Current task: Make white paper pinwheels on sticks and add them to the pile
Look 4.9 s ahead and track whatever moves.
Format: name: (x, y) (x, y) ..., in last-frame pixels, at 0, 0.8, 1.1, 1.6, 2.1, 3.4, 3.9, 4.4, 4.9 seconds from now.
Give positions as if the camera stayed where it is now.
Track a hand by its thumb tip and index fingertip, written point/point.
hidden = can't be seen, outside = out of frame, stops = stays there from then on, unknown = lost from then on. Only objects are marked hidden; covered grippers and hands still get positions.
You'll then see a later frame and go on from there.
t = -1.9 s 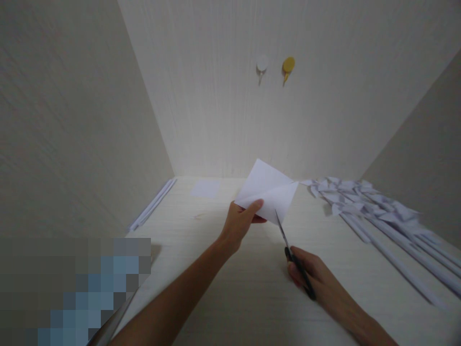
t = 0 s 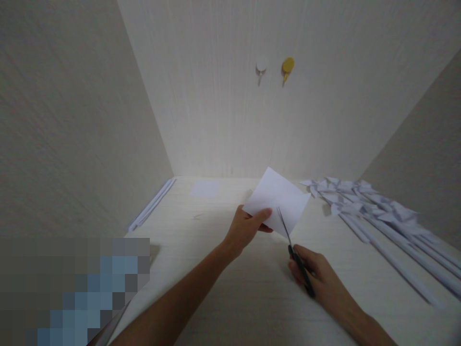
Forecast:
creased white paper square: (277, 201) (275, 201) (275, 200) (275, 200) (255, 219) (261, 188) stops
black-handled scissors: (292, 251) (292, 250) (292, 249) (292, 249) (285, 265) (287, 251) stops
left hand: (273, 210)/(275, 212) (271, 209)/(272, 209) (271, 209)/(272, 210) (269, 209)/(268, 206) (251, 222)/(252, 209) (266, 202)/(266, 206) (266, 205)/(267, 208) stops
right hand: (283, 263)/(298, 273) (284, 259)/(299, 275) (284, 260)/(299, 275) (285, 258)/(300, 274) (280, 279)/(300, 287) (282, 260)/(288, 269) stops

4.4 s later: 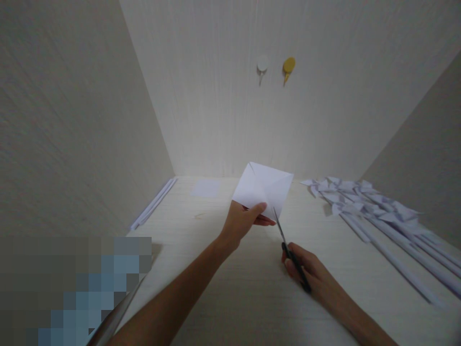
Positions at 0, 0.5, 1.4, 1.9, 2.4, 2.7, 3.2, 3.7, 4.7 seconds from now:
right hand: (282, 259)/(288, 268) (283, 259)/(288, 270) (283, 260)/(283, 266) (282, 260)/(280, 261) (282, 261)/(285, 266) (282, 260)/(288, 267) (281, 260)/(292, 271) (282, 259)/(295, 273) (283, 260)/(301, 275)

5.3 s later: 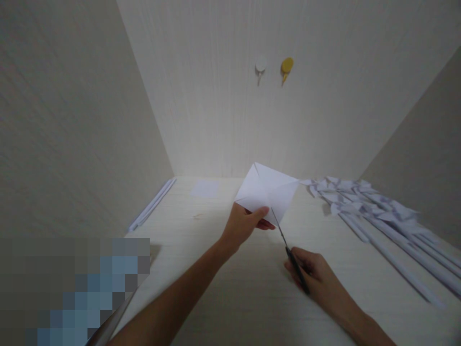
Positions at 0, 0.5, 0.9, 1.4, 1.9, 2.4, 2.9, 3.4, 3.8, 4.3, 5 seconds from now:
creased white paper square: (267, 192) (267, 192) (271, 196) (278, 202) (277, 202) (276, 202) (276, 202) (276, 202) (275, 203) (255, 187) (273, 221)
black-handled scissors: (288, 250) (287, 249) (289, 250) (290, 250) (291, 249) (290, 249) (290, 249) (290, 249) (290, 249) (286, 250) (312, 231)
left hand: (270, 209)/(271, 213) (271, 208)/(271, 211) (275, 212)/(274, 215) (280, 220)/(279, 225) (280, 219)/(279, 224) (280, 219)/(279, 225) (280, 219)/(279, 225) (279, 220)/(279, 224) (280, 219)/(279, 224) (263, 202)/(261, 207) (276, 232)/(275, 234)
right hand: (282, 260)/(299, 276) (281, 261)/(297, 276) (282, 259)/(297, 274) (282, 260)/(294, 272) (283, 260)/(293, 270) (283, 258)/(294, 272) (282, 258)/(294, 272) (282, 257)/(295, 272) (282, 257)/(295, 272) (279, 260)/(295, 275) (286, 237)/(296, 240)

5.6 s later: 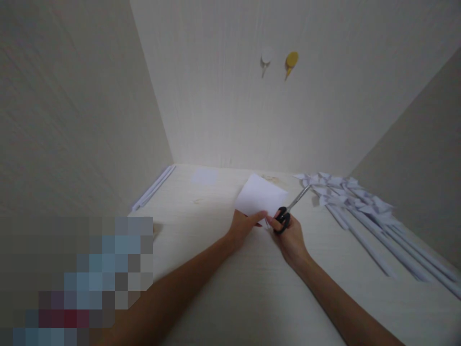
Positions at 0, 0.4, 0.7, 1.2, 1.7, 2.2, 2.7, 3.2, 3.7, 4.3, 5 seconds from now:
creased white paper square: (261, 197) (253, 198) (254, 198) (257, 198) (258, 198) (259, 198) (259, 198) (261, 201) (250, 193) (236, 193) (236, 194)
black-handled scissors: (288, 210) (288, 215) (288, 215) (290, 214) (290, 214) (289, 214) (289, 214) (291, 215) (286, 211) (270, 228) (270, 232)
left hand: (268, 212)/(264, 208) (262, 209)/(258, 211) (263, 209)/(258, 210) (265, 211)/(261, 208) (266, 212)/(262, 208) (266, 211)/(262, 209) (267, 212)/(262, 208) (270, 216)/(267, 214) (261, 207)/(260, 210) (249, 197)/(250, 200) (249, 197)/(249, 198)
right hand: (268, 218)/(276, 222) (265, 226)/(274, 221) (264, 225)/(273, 220) (266, 221)/(274, 220) (266, 221)/(275, 221) (265, 222)/(275, 222) (266, 222)/(274, 222) (267, 222)/(277, 222) (267, 218)/(273, 222) (262, 235)/(277, 252) (261, 240)/(278, 254)

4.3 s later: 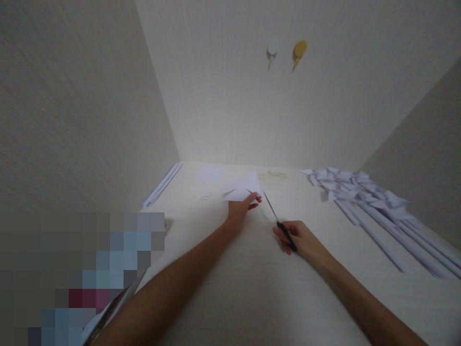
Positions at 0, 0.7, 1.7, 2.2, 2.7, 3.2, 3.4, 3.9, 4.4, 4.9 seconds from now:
creased white paper square: (243, 188) (243, 189) (243, 189) (244, 189) (243, 189) (243, 190) (251, 191) (265, 200) stops
black-handled scissors: (279, 223) (278, 227) (277, 226) (277, 227) (277, 227) (276, 229) (292, 211) (297, 209) stops
left hand: (257, 192)/(257, 195) (257, 192)/(256, 193) (257, 194)/(257, 196) (257, 194)/(256, 195) (257, 193)/(256, 195) (256, 193)/(254, 193) (265, 200)/(263, 201) (278, 216)/(273, 214) stops
right hand: (270, 230)/(285, 246) (269, 234)/(287, 248) (269, 234)/(287, 248) (270, 234)/(286, 247) (270, 233)/(286, 247) (269, 239)/(286, 248) (277, 219)/(282, 229) (277, 221)/(283, 222) stops

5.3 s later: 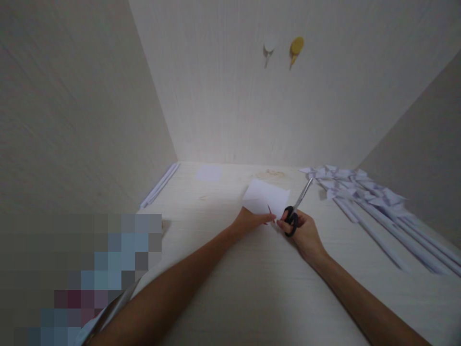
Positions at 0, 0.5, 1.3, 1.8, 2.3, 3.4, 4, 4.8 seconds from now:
creased white paper square: (266, 199) (265, 200) (271, 196) (273, 195) (273, 197) (259, 191) (261, 191) (266, 194)
black-handled scissors: (295, 209) (296, 208) (309, 200) (305, 205) (308, 203) (297, 209) stops
left hand: (277, 216)/(272, 214) (277, 217)/(271, 216) (267, 204)/(266, 202) (269, 204)/(267, 201) (276, 210)/(272, 204) (268, 202)/(264, 202) (269, 203)/(265, 201) (271, 206)/(268, 210)
right hand: (275, 222)/(283, 222) (274, 221)/(284, 221) (288, 210)/(295, 209) (285, 210)/(293, 214) (287, 208)/(293, 212) (274, 220)/(280, 216) (274, 218)/(282, 215) (275, 215)/(282, 215)

